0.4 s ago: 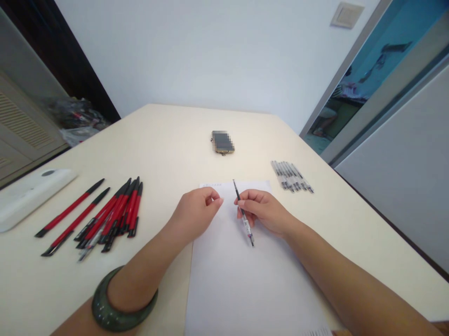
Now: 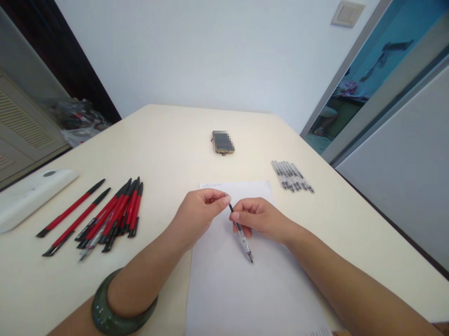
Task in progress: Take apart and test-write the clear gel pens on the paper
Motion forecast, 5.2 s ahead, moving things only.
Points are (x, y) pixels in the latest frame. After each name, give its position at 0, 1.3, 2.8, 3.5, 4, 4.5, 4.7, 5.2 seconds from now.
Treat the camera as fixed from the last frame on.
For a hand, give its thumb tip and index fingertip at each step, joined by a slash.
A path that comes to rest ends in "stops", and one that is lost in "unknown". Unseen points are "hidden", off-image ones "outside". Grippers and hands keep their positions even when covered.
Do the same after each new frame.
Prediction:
clear pen barrel with clicker: (246, 245) (251, 229) (243, 238) (242, 216) (268, 205) (264, 209) stops
black ink refill: (235, 217) (243, 197) (249, 201) (246, 207) stops
small metal pen spring: (229, 203) hidden (228, 213) stops
left hand: (232, 197)/(232, 200) (223, 209)/(220, 214) (244, 246)/(231, 258) (244, 226)/(234, 242) (259, 255)/(246, 256) (257, 269)/(245, 261) (257, 270)/(244, 262) (251, 278)/(247, 258)
right hand: (234, 216)/(237, 224) (242, 199)/(243, 206) (251, 196)/(257, 207) (250, 194)/(254, 209) (265, 193)/(275, 203) (269, 190)/(276, 201) (276, 191)/(277, 199) (276, 192)/(275, 198)

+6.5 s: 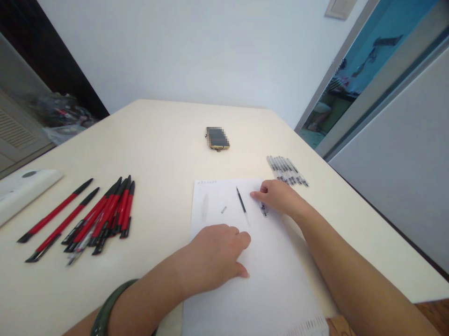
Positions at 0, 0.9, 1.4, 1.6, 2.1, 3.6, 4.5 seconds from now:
clear pen barrel with clicker: (262, 206) (251, 236) (248, 229) (247, 227) (244, 220) stops
black ink refill: (242, 203) (242, 203) (242, 203) (241, 200) (242, 193) (272, 165) (250, 197)
left hand: (246, 275)/(244, 253) (258, 251)/(247, 242) (248, 241)/(237, 250) (247, 239)/(236, 246) (244, 232)/(237, 239) (247, 228)/(237, 238) (246, 226)/(238, 237)
right hand: (253, 194)/(264, 199) (259, 232)/(252, 228) (256, 189)/(252, 189) (244, 200)/(250, 202) (247, 198)/(250, 202) (268, 171)/(266, 171) (255, 208)/(242, 199)

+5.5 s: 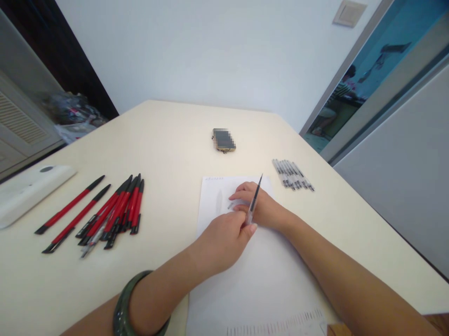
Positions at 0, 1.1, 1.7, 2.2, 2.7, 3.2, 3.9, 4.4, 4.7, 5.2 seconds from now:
clear pen barrel with clicker: (249, 218) (250, 221) (250, 221) (250, 221) (249, 221) (251, 227) (251, 228) (251, 227) (250, 225) (247, 218)
black ink refill: (255, 196) (258, 199) (258, 199) (259, 199) (256, 203) (260, 213) (262, 212) (259, 209) (258, 209) (255, 196)
small metal pen spring: (231, 204) (269, 176) (268, 178) (269, 178) (263, 190) (269, 201) (272, 198) (263, 197) (265, 196) (261, 181)
translucent pen grip section: (219, 201) (219, 201) (219, 201) (219, 201) (219, 201) (219, 201) (219, 201) (207, 199) (229, 184) (285, 165)
left hand: (253, 226)/(244, 236) (253, 227)/(243, 238) (253, 228)/(244, 238) (253, 229)/(244, 239) (252, 229)/(244, 238) (253, 235)/(248, 242) (252, 236)/(246, 243) (253, 236)/(246, 244) (254, 234)/(248, 242) (251, 226)/(243, 235)
right hand: (239, 206)/(231, 200) (274, 174)/(269, 170) (274, 175)/(268, 172) (273, 175)/(267, 172) (264, 192)/(262, 193) (248, 198)/(241, 195) (213, 201)/(228, 202) (213, 202)/(218, 203) (230, 181)/(232, 188) (281, 169)/(281, 169)

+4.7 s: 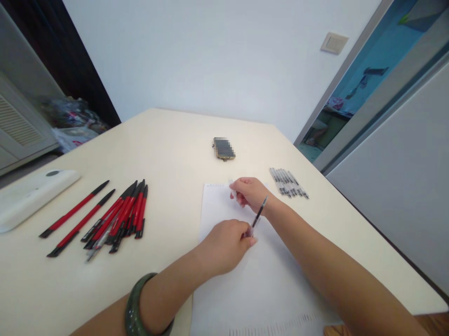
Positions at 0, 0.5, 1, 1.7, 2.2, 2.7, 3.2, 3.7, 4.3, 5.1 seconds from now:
clear pen barrel with clicker: (250, 231) (248, 224) (248, 225) (247, 224) (245, 212) (242, 210) (243, 209) (242, 209) (237, 211) (236, 213)
black ink refill: (258, 215) (255, 203) (256, 207) (258, 205) (255, 198) (252, 198) (252, 199) (251, 199) (250, 199) (247, 203)
small metal pen spring: (265, 203) (260, 189) (262, 193) hidden hidden hidden hidden hidden hidden hidden
translucent pen grip section: (234, 190) (284, 175) (289, 177) (278, 181) (270, 182) (270, 183) (270, 184) (268, 185) (266, 186) (264, 188)
left hand: (254, 238)/(249, 246) (252, 231)/(245, 240) (251, 232)/(243, 241) (250, 229)/(242, 241) (246, 215)/(237, 229) (243, 212)/(239, 224) (243, 213)/(241, 225) (242, 211)/(240, 224) (242, 212)/(242, 219) (246, 211)/(246, 218)
right hand: (232, 188)/(233, 194) (279, 178)/(279, 178) (284, 179)/(283, 176) (273, 182)/(270, 181) (266, 186)/(262, 189) (264, 187)/(261, 189) (263, 188)/(261, 190) (262, 190)/(259, 193) (261, 190)/(258, 194) (257, 193)/(254, 196)

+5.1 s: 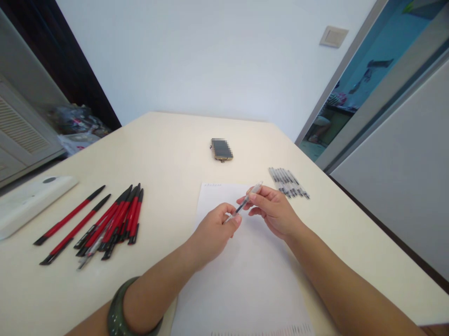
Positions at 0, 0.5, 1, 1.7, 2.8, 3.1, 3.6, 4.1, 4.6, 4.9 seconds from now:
clear pen barrel with clicker: (231, 217) (230, 218) (232, 217) (232, 220) (235, 214) (235, 209) (237, 215) (237, 247) (237, 218) (259, 196)
black ink refill: (242, 205) (240, 207) (240, 208) (240, 208) (242, 205) (243, 203) (242, 207) (244, 224) (224, 200) (238, 203)
translucent pen grip section: (253, 191) (252, 193) (250, 194) (250, 194) (251, 193) (252, 192) (250, 197) (249, 208) (217, 190) (229, 207)
left hand: (241, 214)/(241, 221) (242, 215)/(239, 219) (242, 215)/(238, 219) (237, 208)/(242, 221) (237, 209)/(240, 223) (238, 210)/(239, 221) (237, 211)/(243, 226) (249, 230)/(242, 243) (230, 202)/(234, 211) (239, 212)/(240, 224)
right hand: (252, 195)/(249, 198) (249, 198)/(246, 200) (248, 200)/(245, 203) (248, 199)/(245, 202) (250, 198)/(246, 199) (250, 198)/(246, 200) (260, 188)/(251, 189) (254, 193)/(252, 200) (244, 217)/(236, 206) (256, 200)/(250, 195)

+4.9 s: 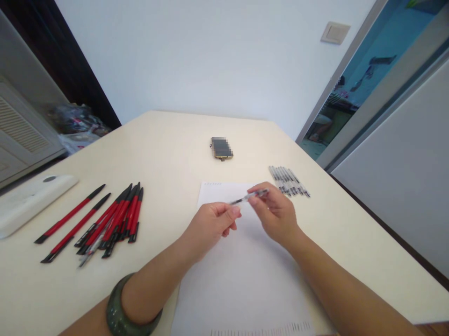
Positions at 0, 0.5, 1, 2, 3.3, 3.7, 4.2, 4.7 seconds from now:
clear pen barrel with clicker: (258, 194) (298, 177) (303, 180) (261, 177) (250, 179) stops
black ink refill: (238, 202) (287, 192) (286, 197) (245, 180) (238, 184) stops
translucent pen grip section: (228, 205) (279, 201) (277, 205) (235, 182) (230, 187) stops
white sheet of paper: (239, 255) (236, 255) (243, 259) (246, 262) stops
left hand: (239, 210)/(240, 222) (243, 245)/(240, 223) (250, 262)/(248, 230) (254, 264)/(243, 225) (253, 263)/(241, 224) unknown
right hand: (255, 198)/(250, 193) (310, 166)/(294, 173) (312, 169)/(305, 186) (235, 179)/(241, 179) (230, 186)/(229, 189) stops

